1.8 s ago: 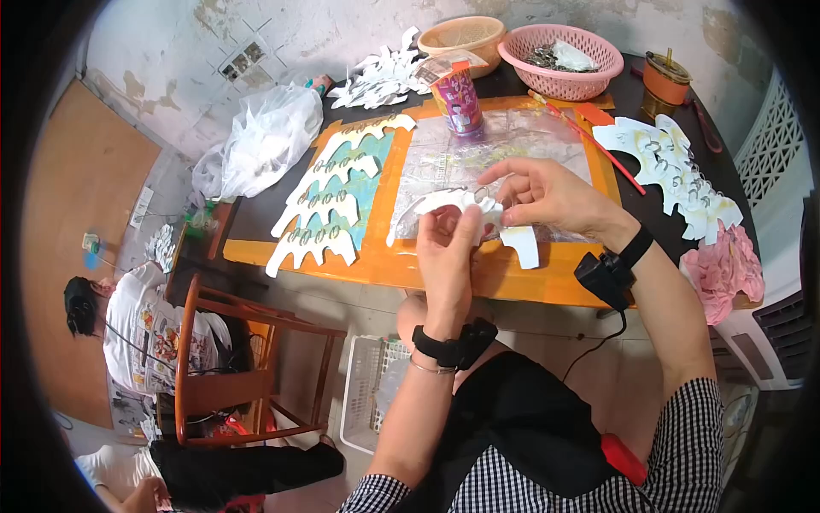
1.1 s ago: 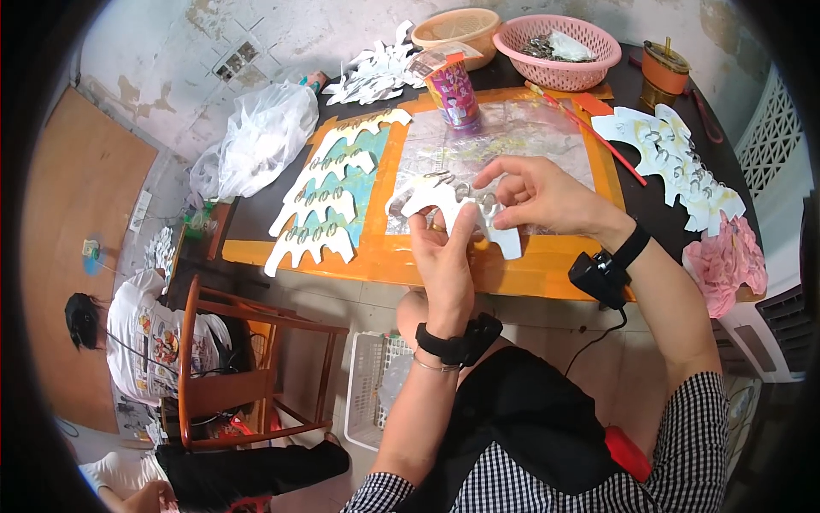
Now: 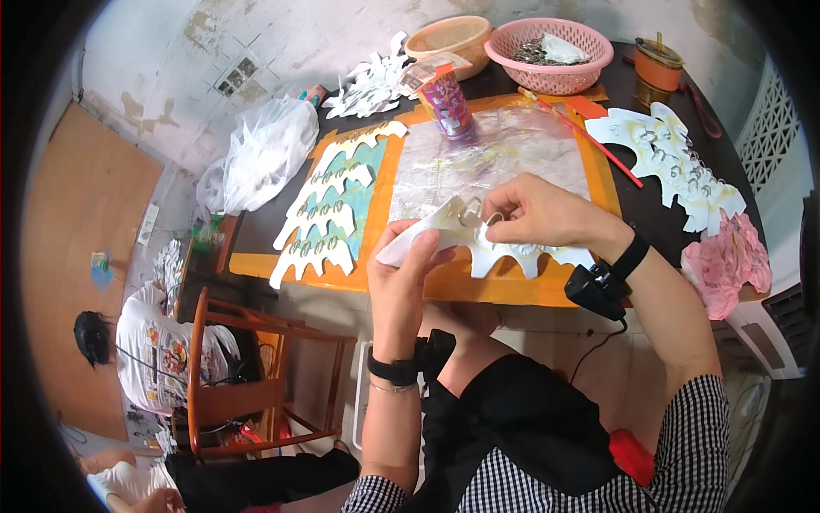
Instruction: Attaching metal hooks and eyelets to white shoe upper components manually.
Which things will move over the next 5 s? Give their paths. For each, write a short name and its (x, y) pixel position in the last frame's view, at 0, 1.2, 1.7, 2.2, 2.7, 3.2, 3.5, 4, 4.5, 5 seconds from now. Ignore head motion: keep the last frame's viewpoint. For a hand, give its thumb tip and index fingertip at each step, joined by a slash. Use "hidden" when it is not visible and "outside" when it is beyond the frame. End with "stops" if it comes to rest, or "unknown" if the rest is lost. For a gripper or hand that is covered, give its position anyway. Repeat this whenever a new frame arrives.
white shoe upper piece with metal loops: (477, 241) (495, 285) (497, 286) (484, 273) (481, 269) (479, 254) (467, 258) (482, 255) (476, 255) (474, 259)
left hand: (424, 232)/(420, 216) (468, 271)/(447, 251) (461, 273)/(434, 238) (462, 261)/(421, 218) (460, 258)/(442, 218) (454, 250)/(446, 210) (460, 250)/(453, 242) (465, 255)/(455, 253) (462, 251)/(448, 250) (460, 258)/(446, 257)
right hand: (489, 239)/(490, 233) (474, 270)/(480, 264) (472, 270)/(479, 268) (472, 258)/(468, 246) (471, 246)/(473, 240) (468, 239)/(470, 232) (464, 246)/(456, 238) (473, 241)/(462, 236) stops

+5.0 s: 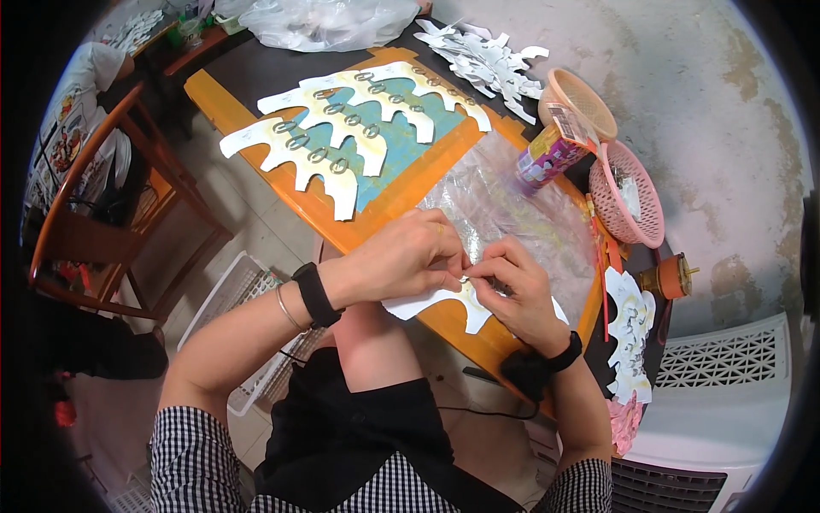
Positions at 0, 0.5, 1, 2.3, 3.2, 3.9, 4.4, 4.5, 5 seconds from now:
white shoe upper piece with metal loops: (469, 299) (470, 300) (471, 301) (469, 294) (471, 256) (461, 269) (460, 279) (464, 283) (465, 290)
left hand: (458, 289)/(446, 277) (454, 289)/(458, 279) (453, 288)/(458, 282) (462, 281)/(460, 274) (470, 270)/(465, 258) (479, 276)/(472, 256) (468, 279)/(466, 265) (469, 278)/(463, 269) (465, 286)/(460, 276)
right hand: (475, 282)/(474, 275) (481, 283)/(477, 275) (484, 285)/(480, 278) (482, 280)/(487, 274) (484, 267)/(483, 254) (485, 275)/(487, 264) (482, 276)/(491, 268) (481, 277)/(490, 270) (486, 285)/(493, 277)

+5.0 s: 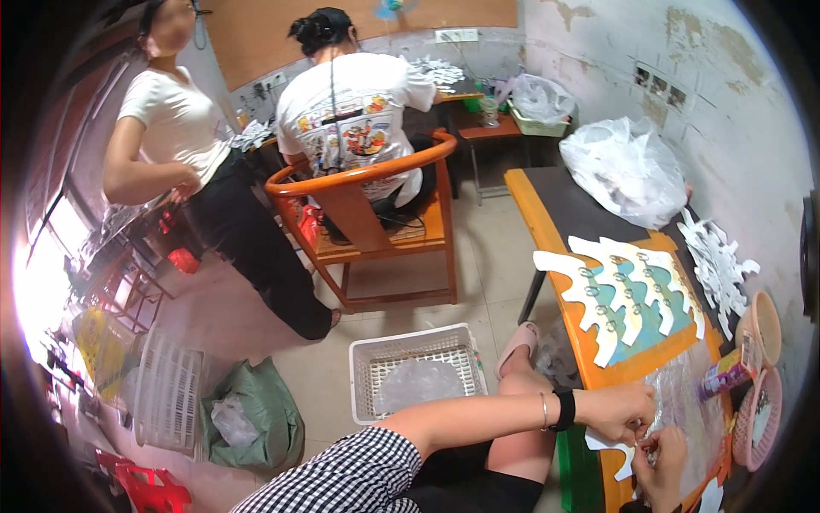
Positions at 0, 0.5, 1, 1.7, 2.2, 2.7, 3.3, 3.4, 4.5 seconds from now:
left hand: (625, 447)/(628, 437) (620, 443)/(626, 432) (616, 441)/(625, 438) (618, 440)/(623, 436) (618, 441)/(624, 431) (615, 441)/(626, 436) (613, 441)/(623, 439) (613, 442)/(623, 439) (605, 443)/(623, 440)

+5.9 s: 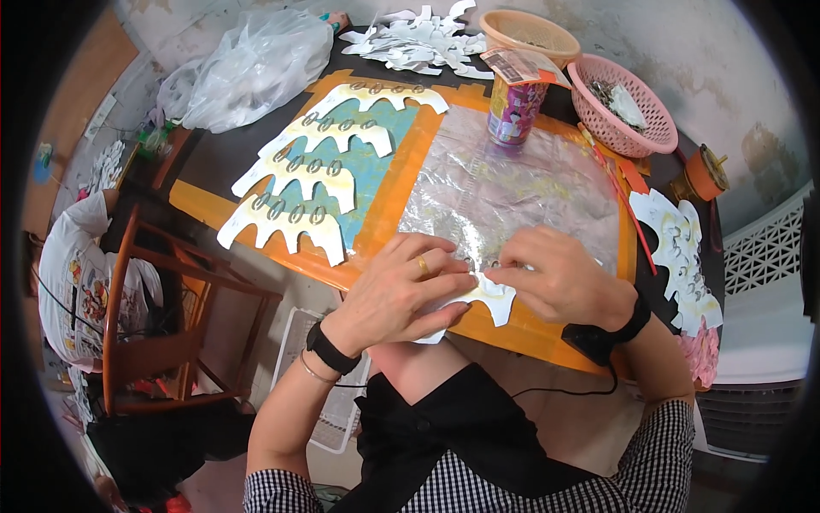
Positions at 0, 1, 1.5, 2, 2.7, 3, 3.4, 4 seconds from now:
right hand: (514, 286)/(497, 276) (492, 285)/(497, 279) (496, 285)/(497, 279) (500, 288)/(497, 280) (496, 290)/(498, 287) (501, 292)/(503, 290) (499, 289)/(504, 285) (508, 289)/(506, 277)

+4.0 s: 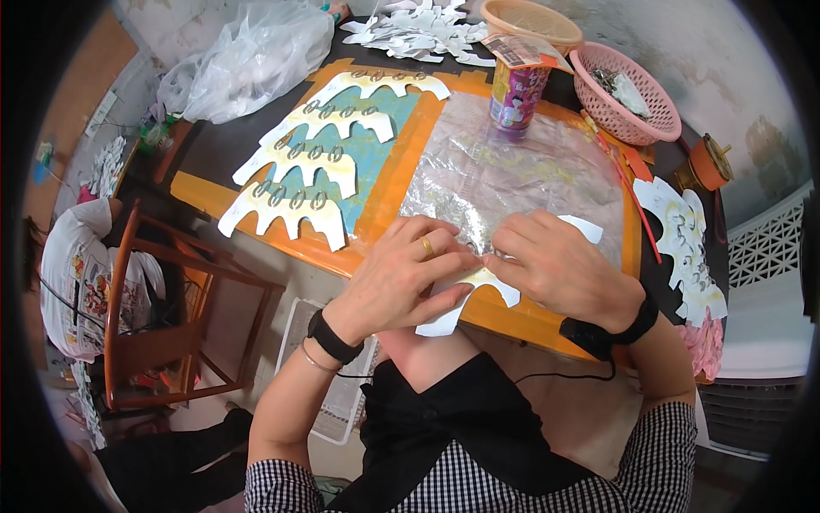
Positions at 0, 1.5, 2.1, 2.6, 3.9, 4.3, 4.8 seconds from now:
white shoe upper piece with metal loops: (497, 282) (474, 279) (456, 276) (451, 276) (450, 282) (474, 280) (493, 275)
left hand: (460, 291)/(472, 265) (443, 262)/(459, 256) (431, 254)/(450, 256) (421, 249)/(446, 254) (409, 289)/(437, 265) (432, 298)/(463, 262) (456, 309)/(473, 268)
right hand: (512, 275)/(509, 263) (495, 285)/(479, 269) (496, 293)/(476, 274) (494, 296)/(485, 283) (493, 291)/(484, 282) (501, 290)/(495, 277) (500, 258)/(500, 242)

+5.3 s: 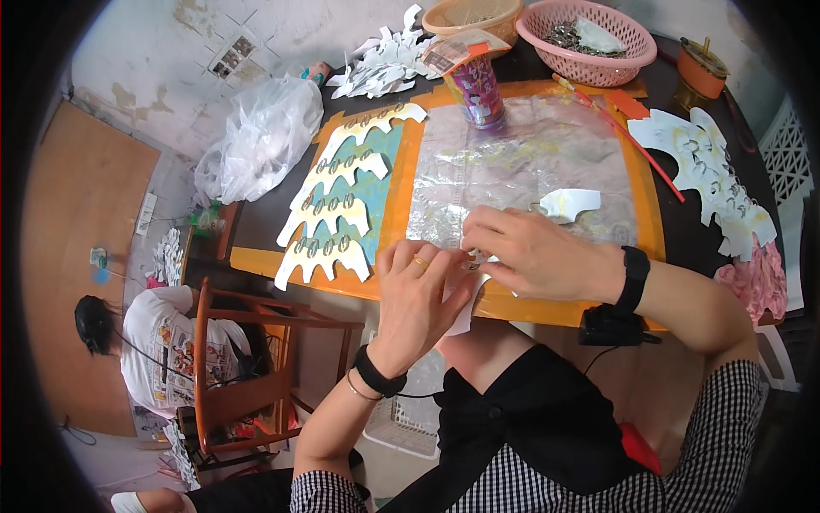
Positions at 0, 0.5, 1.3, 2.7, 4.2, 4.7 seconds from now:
white shoe upper piece with metal loops: (477, 277) (481, 273) (477, 282) (478, 313) (490, 287) (504, 267)
left hand: (463, 281)/(463, 254) (454, 267)/(455, 259) (463, 273)/(464, 261) (463, 308)/(467, 295) (476, 298)/(461, 265) (489, 279)/(468, 238)
right hand: (489, 267)/(475, 249) (474, 265)/(480, 259) (483, 269)/(484, 262) (502, 304)/(508, 299) (511, 312)/(508, 291) (500, 275)/(507, 260)

